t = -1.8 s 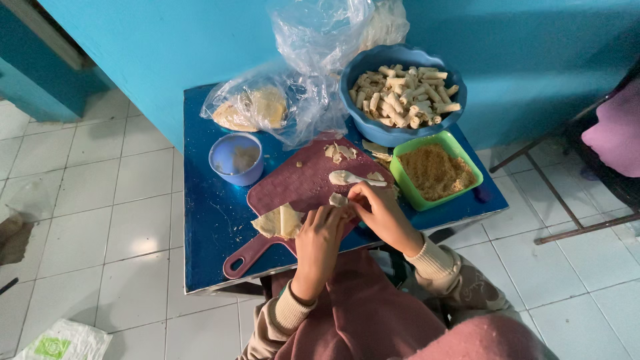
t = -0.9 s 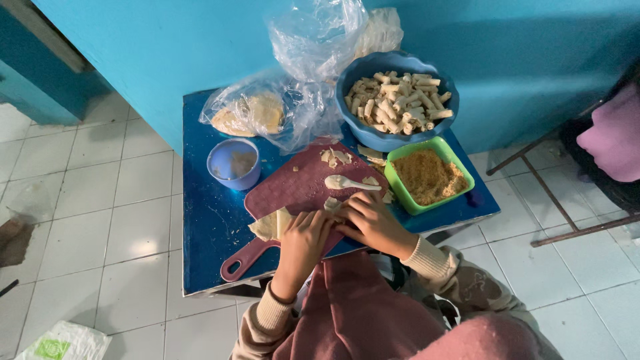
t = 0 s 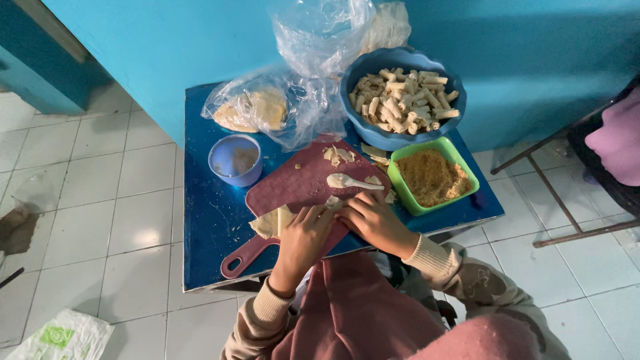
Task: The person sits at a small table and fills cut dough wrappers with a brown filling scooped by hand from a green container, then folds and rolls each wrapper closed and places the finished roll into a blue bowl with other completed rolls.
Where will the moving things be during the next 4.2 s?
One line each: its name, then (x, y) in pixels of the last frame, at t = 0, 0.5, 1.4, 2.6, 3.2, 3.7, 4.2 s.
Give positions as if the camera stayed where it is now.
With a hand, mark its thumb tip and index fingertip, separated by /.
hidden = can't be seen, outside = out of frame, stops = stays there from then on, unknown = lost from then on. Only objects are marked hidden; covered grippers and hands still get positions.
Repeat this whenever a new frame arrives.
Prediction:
dough wrapper: (334, 204) (331, 200) hidden (380, 104) hidden hidden hidden
dough wrapper: (285, 217) (285, 217) (285, 217) (294, 222) (337, 204) stops
white plastic spoon: (350, 182) (350, 182) (350, 182) (350, 182) (343, 179) (330, 188) (336, 174)
left hand: (332, 221)/(332, 212) (327, 213)/(328, 202) (326, 219)/(327, 199) (283, 217)/(286, 197) (325, 203)/(319, 202) (316, 210)/(318, 203) (312, 213)/(316, 203)
right hand: (344, 223)/(339, 211) (348, 211)/(342, 199) (347, 212)/(339, 201) (389, 139)/(380, 117) (358, 186)/(354, 180) (353, 204)/(335, 189) (348, 190)/(342, 180)

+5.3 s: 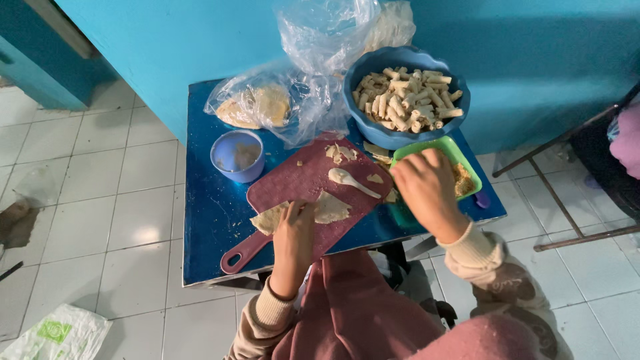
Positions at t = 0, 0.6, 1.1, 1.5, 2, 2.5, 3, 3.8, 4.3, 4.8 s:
left hand: (307, 221)/(315, 204) (310, 217)/(315, 203) (314, 214)/(312, 202) (322, 219)/(314, 199) (326, 214)/(311, 198) (328, 213)/(317, 199) (328, 214)/(321, 207) (321, 223)/(324, 213) (326, 209)/(324, 205) (323, 209)/(321, 196)
right hand: (391, 175)/(397, 174) (414, 179)/(414, 173) (406, 164)/(409, 168) (323, 212)/(323, 201) (331, 211)/(332, 203) (347, 205)/(352, 198) (339, 204)/(341, 197) (334, 225)/(335, 209) (335, 206)/(338, 204) (341, 208)/(333, 198)

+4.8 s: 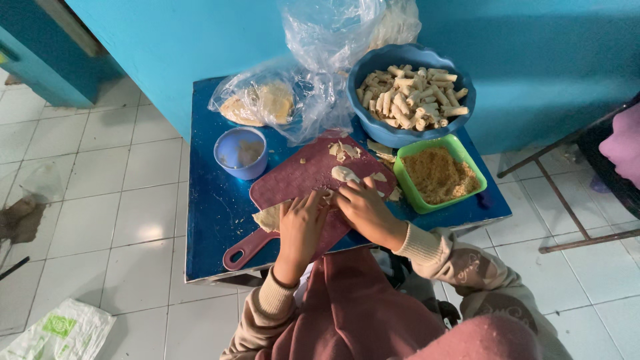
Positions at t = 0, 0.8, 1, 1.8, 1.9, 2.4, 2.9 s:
dough wrapper: (329, 197) (327, 198) (328, 196) (325, 199) (327, 202) (362, 177) hidden
dough wrapper pile: (268, 218) (268, 218) (268, 218) (287, 223) (290, 224) (300, 227) (294, 219)
left hand: (326, 207)/(325, 194) (321, 203)/(322, 193) (321, 217)/(323, 193) (291, 211)/(287, 177) (294, 212)/(288, 183) (297, 214)/(292, 191) (288, 213)/(284, 201)
right hand: (343, 207)/(336, 197) (342, 203)/(336, 193) (343, 220)/(333, 196) (341, 203)/(333, 192) (341, 201)/(333, 194) (363, 181)/(370, 175) (360, 161)/(370, 155)

